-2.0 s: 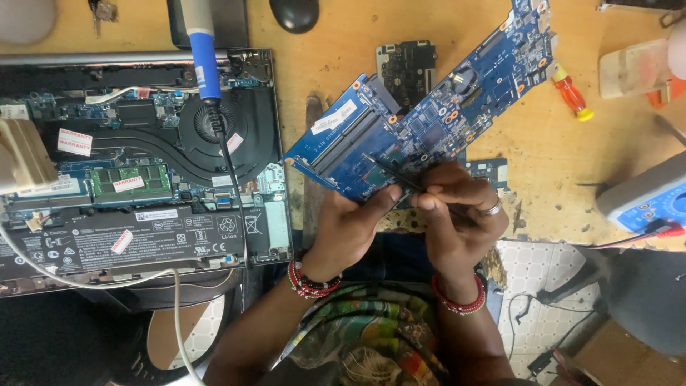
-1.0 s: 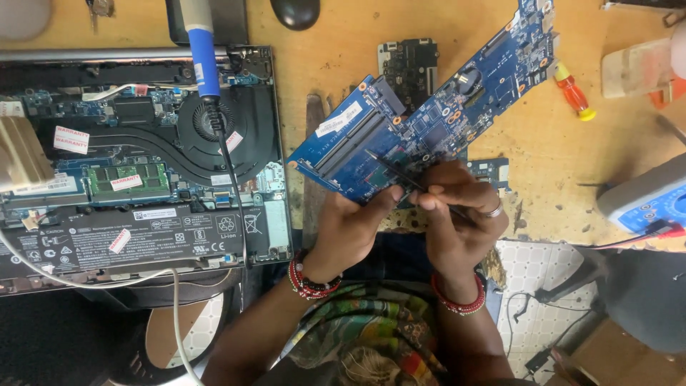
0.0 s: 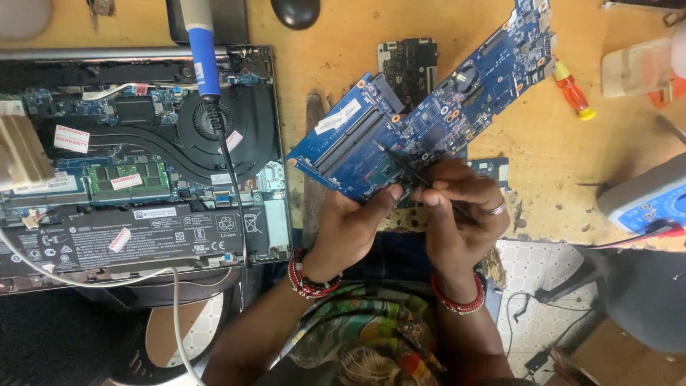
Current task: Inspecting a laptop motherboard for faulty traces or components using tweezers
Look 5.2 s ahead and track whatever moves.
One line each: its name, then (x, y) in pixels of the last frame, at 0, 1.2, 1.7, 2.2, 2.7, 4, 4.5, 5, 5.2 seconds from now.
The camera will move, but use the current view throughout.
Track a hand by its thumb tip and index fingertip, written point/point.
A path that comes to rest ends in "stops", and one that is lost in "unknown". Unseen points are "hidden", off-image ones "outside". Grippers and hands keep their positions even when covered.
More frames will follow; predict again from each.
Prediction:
black tweezers: (424, 182) (426, 180) (421, 184) (425, 183) (427, 181) (429, 182) (432, 184) (464, 184) (453, 185)
right hand: (427, 187)/(438, 193) (432, 187)/(442, 192) (428, 189)/(437, 193) (429, 186)/(437, 191) (431, 189)/(441, 193) (434, 190)/(446, 194) (435, 192)/(445, 195) (462, 193)/(477, 195) (448, 193)/(465, 193)

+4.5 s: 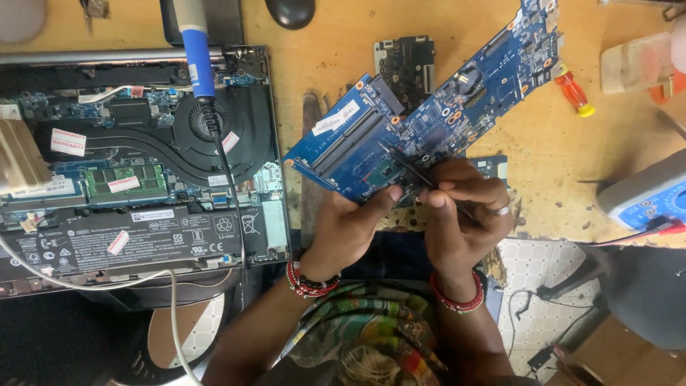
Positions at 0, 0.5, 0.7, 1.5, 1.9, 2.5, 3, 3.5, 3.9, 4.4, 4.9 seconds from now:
blue laptop motherboard: (427, 125) (426, 127) (427, 128) (431, 129) (431, 128) (431, 129) (431, 128) (431, 129) (431, 128) (436, 132) (447, 145)
black tweezers: (431, 183) (463, 183) (453, 184) (440, 181) (428, 187) (441, 186) (435, 183) (436, 180) (449, 185) (475, 196) (487, 208)
left hand: (396, 194)/(379, 147) (395, 194)/(376, 144) (396, 194)/(380, 148) (397, 198)/(379, 148) (399, 197)/(384, 151) (397, 200)/(382, 157) (397, 201)/(384, 158) (397, 199)/(381, 156) (396, 198)/(380, 150) (396, 197)/(392, 162) (401, 199)/(392, 158)
right hand: (434, 192)/(444, 195) (461, 192)/(476, 194) (447, 192)/(464, 192) (435, 194)/(450, 195) (419, 201)/(433, 201) (430, 204)/(441, 201) (427, 199)/(432, 198) (428, 198)/(434, 196) (439, 196)/(444, 191) (469, 213)/(476, 205) (494, 219)/(513, 229)

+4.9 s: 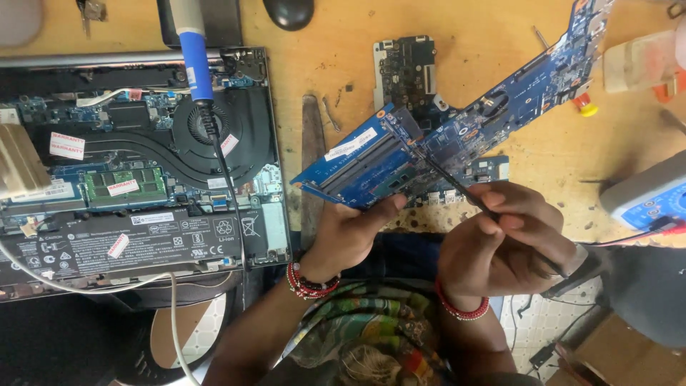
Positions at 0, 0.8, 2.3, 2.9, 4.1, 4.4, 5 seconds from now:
blue laptop motherboard: (445, 144) (446, 144) (444, 139) (443, 137) (410, 117) (406, 114) (404, 113)
black tweezers: (485, 208) (481, 214) (487, 212) (518, 212) (484, 179) (484, 180) (486, 204)
left hand: (399, 199)/(390, 158) (401, 200)/(395, 161) (402, 199)/(392, 153) (400, 200)/(390, 153) (397, 219)/(387, 203) (394, 199)/(389, 174) (364, 224)/(362, 187)
right hand: (492, 219)/(511, 229) (487, 228)/(504, 236) (492, 220)/(508, 227) (511, 234)/(529, 236) (490, 187)/(503, 174) (492, 192)/(502, 181) (484, 211)/(502, 205)

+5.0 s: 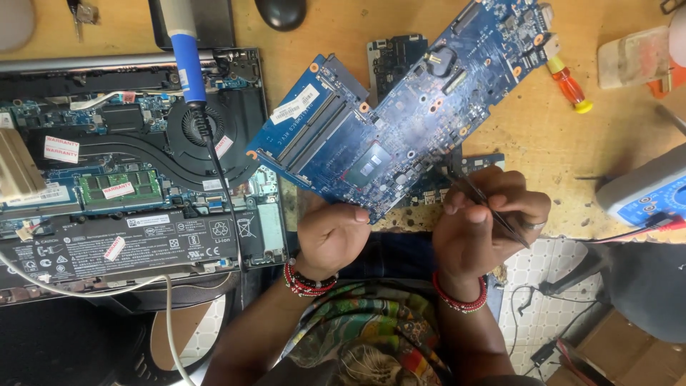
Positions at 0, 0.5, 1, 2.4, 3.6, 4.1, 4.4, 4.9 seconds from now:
blue laptop motherboard: (401, 113) (410, 118) (409, 114) (422, 120) (421, 128) (428, 127) (440, 134) (441, 132)
black tweezers: (483, 203) (446, 219) (412, 221) (415, 219) (422, 222) (443, 208) (439, 209) (431, 218)
left hand: (363, 224)/(360, 187) (367, 221)/(364, 182) (372, 217)/(369, 177) (393, 199)/(378, 151) (388, 191)/(384, 157) (396, 199)/(373, 139) (401, 203)/(388, 140) (402, 204)/(391, 142)
right hand: (481, 210)/(499, 203) (434, 221)/(455, 216) (404, 227)/(431, 229) (397, 221)/(415, 220) (429, 235)/(437, 229) (443, 225)/(463, 216) (435, 228)/(455, 218) (425, 226)/(439, 225)

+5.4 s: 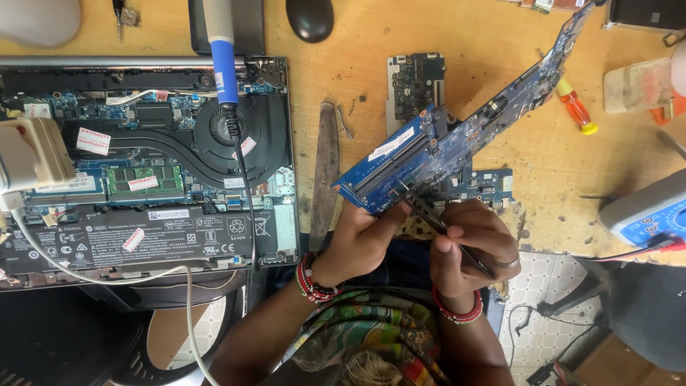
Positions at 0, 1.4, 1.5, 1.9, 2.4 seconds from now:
black tweezers: (444, 229) (460, 238) (460, 237) (454, 232) (458, 226)
right hand: (439, 237)/(453, 236) (465, 257)/(462, 241) (466, 256)/(464, 239) (455, 245)/(455, 232) (460, 239)/(458, 224)

